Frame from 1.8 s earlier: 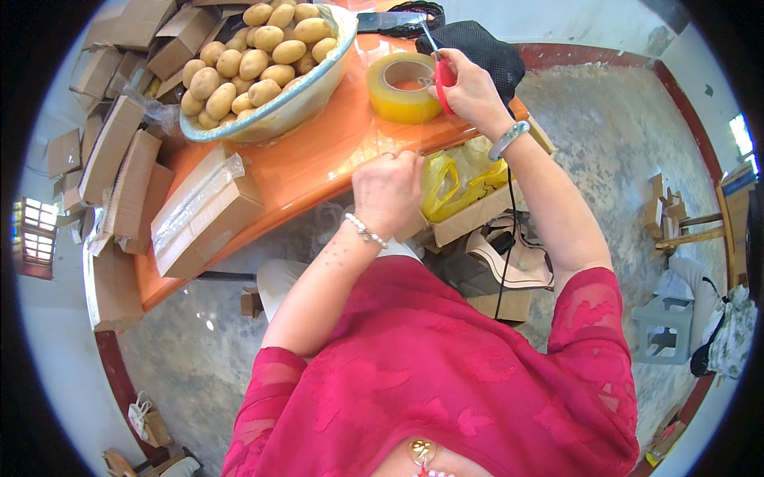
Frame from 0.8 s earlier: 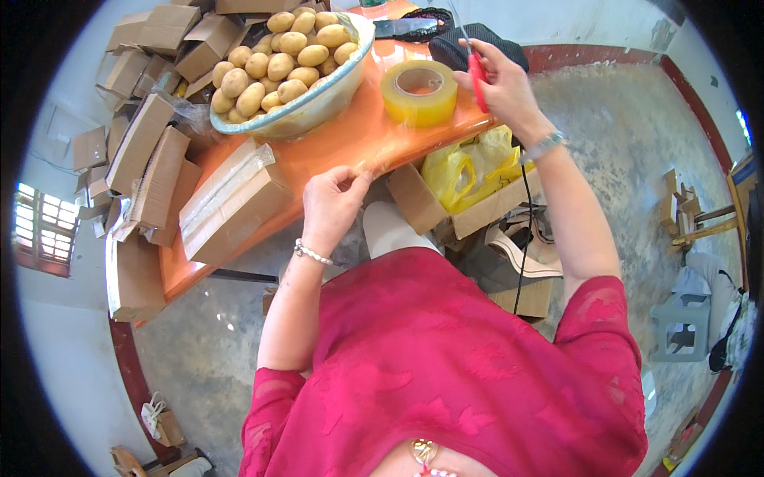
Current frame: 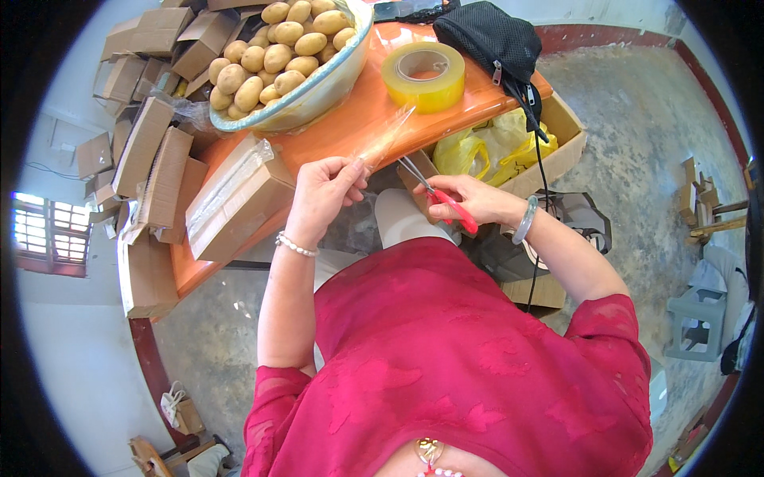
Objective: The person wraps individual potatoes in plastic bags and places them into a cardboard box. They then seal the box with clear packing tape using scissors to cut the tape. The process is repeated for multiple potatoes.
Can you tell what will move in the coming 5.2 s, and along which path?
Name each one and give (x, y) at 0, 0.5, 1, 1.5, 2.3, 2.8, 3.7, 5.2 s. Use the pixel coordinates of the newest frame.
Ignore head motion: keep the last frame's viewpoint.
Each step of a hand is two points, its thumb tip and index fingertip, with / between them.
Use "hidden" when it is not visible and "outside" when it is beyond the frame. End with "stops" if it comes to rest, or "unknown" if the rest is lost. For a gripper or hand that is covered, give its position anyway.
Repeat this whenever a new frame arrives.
red-handled scissors: (437, 196) (410, 181) (439, 174) (475, 143) (454, 126) (451, 128) (461, 133) (407, 60)
strip of clear tape: (378, 147) (376, 152) (375, 152) (418, 156) (438, 159) (443, 161) (449, 161) hidden
left hand: (360, 160)/(366, 175) (358, 158)/(363, 176) (361, 172)/(353, 176) (418, 201)/(417, 196) (454, 200)/(451, 196) (457, 201)/(453, 199) (460, 202)/(455, 199) (435, 162)/(430, 161)
right hand: (428, 212)/(418, 197) (404, 194)/(389, 182) (432, 179)/(421, 179) (466, 157)/(478, 154) (451, 150)/(495, 133) (458, 156)/(490, 130) (462, 158)/(500, 140) (426, 72)/(426, 62)

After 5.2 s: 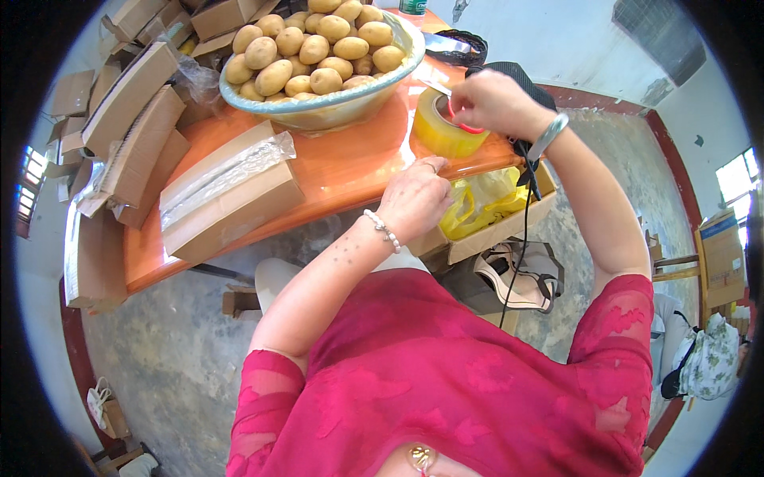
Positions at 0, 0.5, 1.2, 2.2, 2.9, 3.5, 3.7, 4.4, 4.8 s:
yellowish packing tape roll: (449, 123) (430, 106) (444, 122) (452, 121) stops
strip of clear tape: hidden hidden hidden (432, 224) (402, 218) (407, 259) (413, 260) (391, 265) (393, 267)
left hand: (445, 200)/(439, 198) (434, 211)/(433, 202) (433, 204)/(430, 199) (421, 222)/(419, 223) (334, 263)/(344, 275) (394, 253)/(393, 256) (398, 255)/(397, 257) (372, 263)/(369, 265) (373, 265)/(369, 266)
right hand: (461, 115)/(461, 106) (441, 143)/(432, 140) (474, 145)/(468, 139) (459, 174)/(426, 134) (414, 213)/(414, 221) (426, 263)/(407, 246) (426, 255)/(421, 229) (466, 157)/(474, 162) (467, 155)/(469, 155)

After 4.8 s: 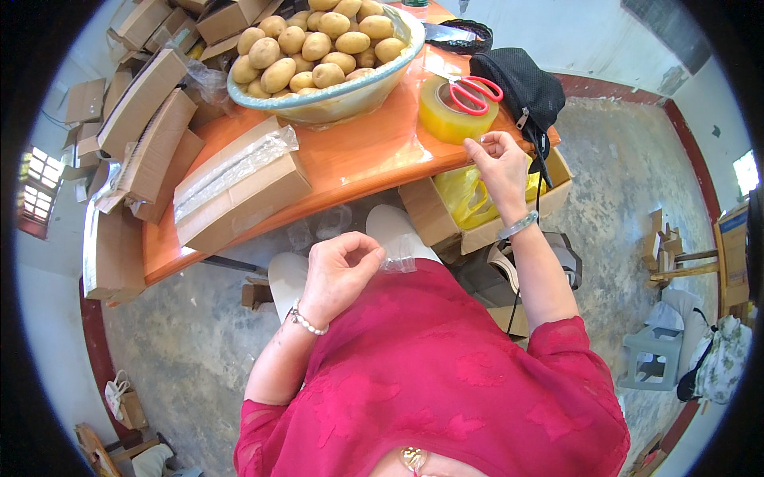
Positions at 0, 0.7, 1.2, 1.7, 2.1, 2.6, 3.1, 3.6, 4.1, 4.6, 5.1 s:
strip of clear tape: (399, 255) (402, 255) (396, 249) (386, 237) (387, 220) (384, 206) (310, 139) (288, 145) (291, 149) stops
left hand: (378, 254)/(375, 255) (383, 251)/(381, 254) (376, 245)/(374, 249) (370, 236)/(370, 228) (280, 206)/(268, 149) (285, 188)/(284, 149) stops
right hand: (473, 142)/(476, 143) (472, 134)/(476, 147) (470, 156)/(467, 159) (402, 227)/(394, 218) (408, 210)/(409, 211) (404, 196)/(404, 198) (318, 138)/(323, 138) (297, 145)/(298, 148) (294, 144)/(294, 147) (297, 164)/(290, 159) (302, 162)/(295, 161)

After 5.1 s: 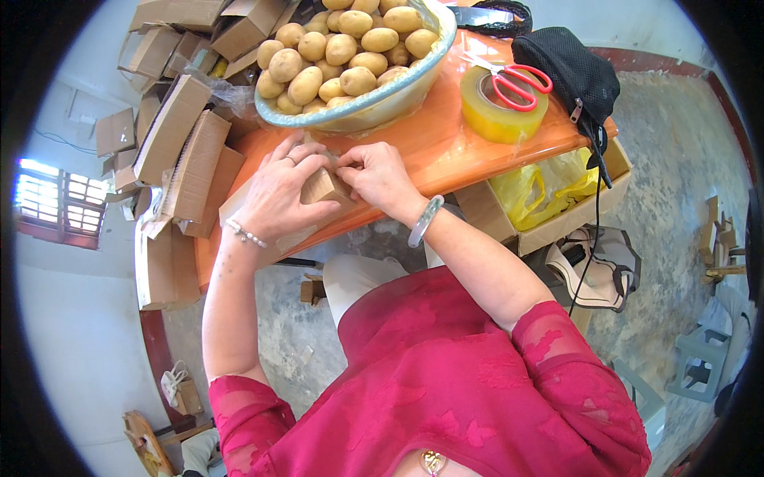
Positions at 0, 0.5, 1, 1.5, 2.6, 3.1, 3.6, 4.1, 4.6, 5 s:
strip of clear tape: (334, 163) (334, 169) (338, 159) (342, 150) (329, 169) (335, 173) (335, 166) (365, 153) (364, 143) (336, 149)
left hand: (324, 206)/(322, 165) (327, 205)/(325, 165) (327, 205)/(324, 163) (328, 207)/(329, 162) (323, 195)/(322, 148) (328, 198)/(330, 147) (324, 195)/(321, 140) (320, 198)/(307, 152) (336, 205)/(329, 172) (331, 226)/(325, 193)
right hand: (344, 173)/(338, 172) (342, 178)/(335, 176) (352, 175)/(353, 160) (355, 153)/(352, 156) (348, 172)/(345, 167) (347, 177)/(345, 174) (354, 164)/(354, 165) (387, 152)/(385, 150) (383, 144)/(384, 143) (351, 150)/(353, 148)

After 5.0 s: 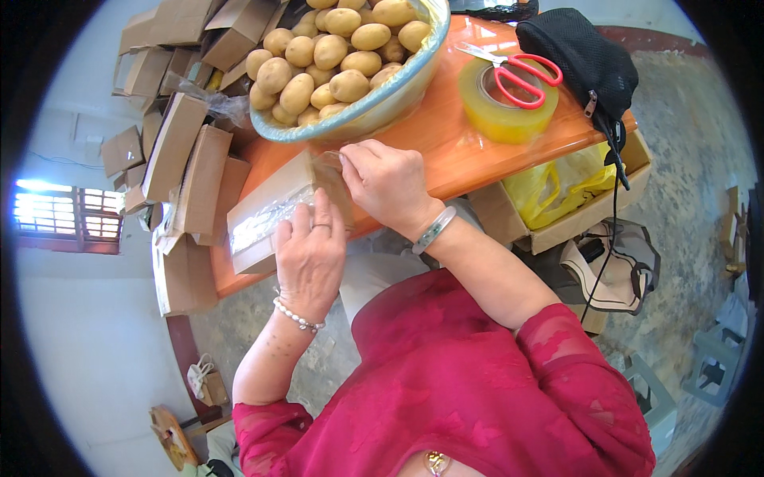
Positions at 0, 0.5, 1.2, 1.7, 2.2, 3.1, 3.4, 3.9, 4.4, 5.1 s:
strip of clear tape: (332, 160) (339, 158) (327, 189) hidden hidden hidden hidden hidden hidden hidden
left hand: (335, 235)/(325, 204) (342, 240)/(335, 203) (341, 239)/(338, 205) (347, 253)/(342, 212) (329, 255)/(342, 217) (313, 233)/(317, 199) (315, 239)/(319, 175) (285, 227)/(245, 181) (229, 236)/(248, 224) (293, 252)/(222, 244)
right hand: (348, 160)/(350, 157) (357, 156)/(359, 155) (341, 191)/(332, 181) (351, 199)/(329, 173) (350, 209)/(329, 183) (374, 244)/(339, 208) (370, 242)/(349, 206) (352, 241)/(348, 181) (337, 225)/(338, 165) (337, 230)/(326, 157)

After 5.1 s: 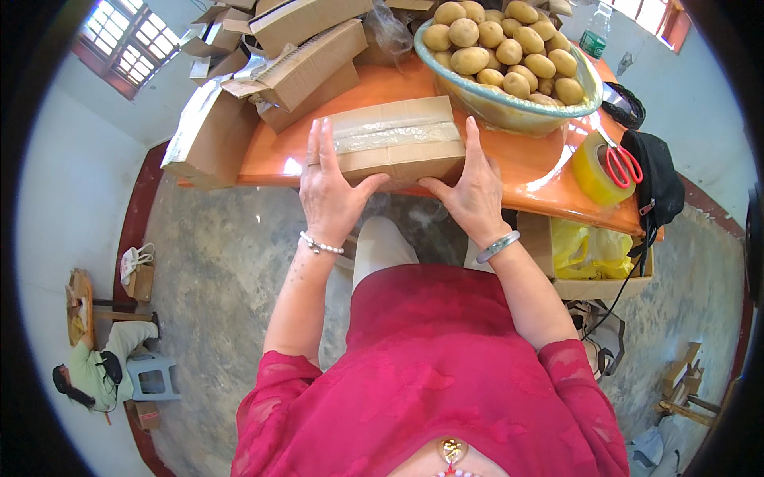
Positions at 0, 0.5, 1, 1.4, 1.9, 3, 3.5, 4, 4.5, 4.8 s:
taped cardboard box: (394, 143) (387, 145) (381, 162) (373, 169) (355, 189) (147, 147) (180, 107) (179, 113) (173, 92) (173, 92)
left hand: (377, 176)/(323, 120) (300, 151)/(319, 146) (303, 188)/(314, 176) (300, 207)/(307, 183) (272, 240)/(295, 216) (126, 220)/(137, 202) (147, 131)/(155, 144) (153, 139)/(159, 151) (196, 72)/(162, 77) (249, 19)/(246, 39)
right hand: (428, 182)/(473, 120) (438, 176)/(464, 131) (443, 179)/(449, 143) (445, 135)/(432, 129) (420, 124)/(402, 128) (446, 139)/(443, 137) (444, 148)/(439, 147) (441, 149)/(436, 147) (438, 143)/(433, 143) (439, 154)/(431, 143)

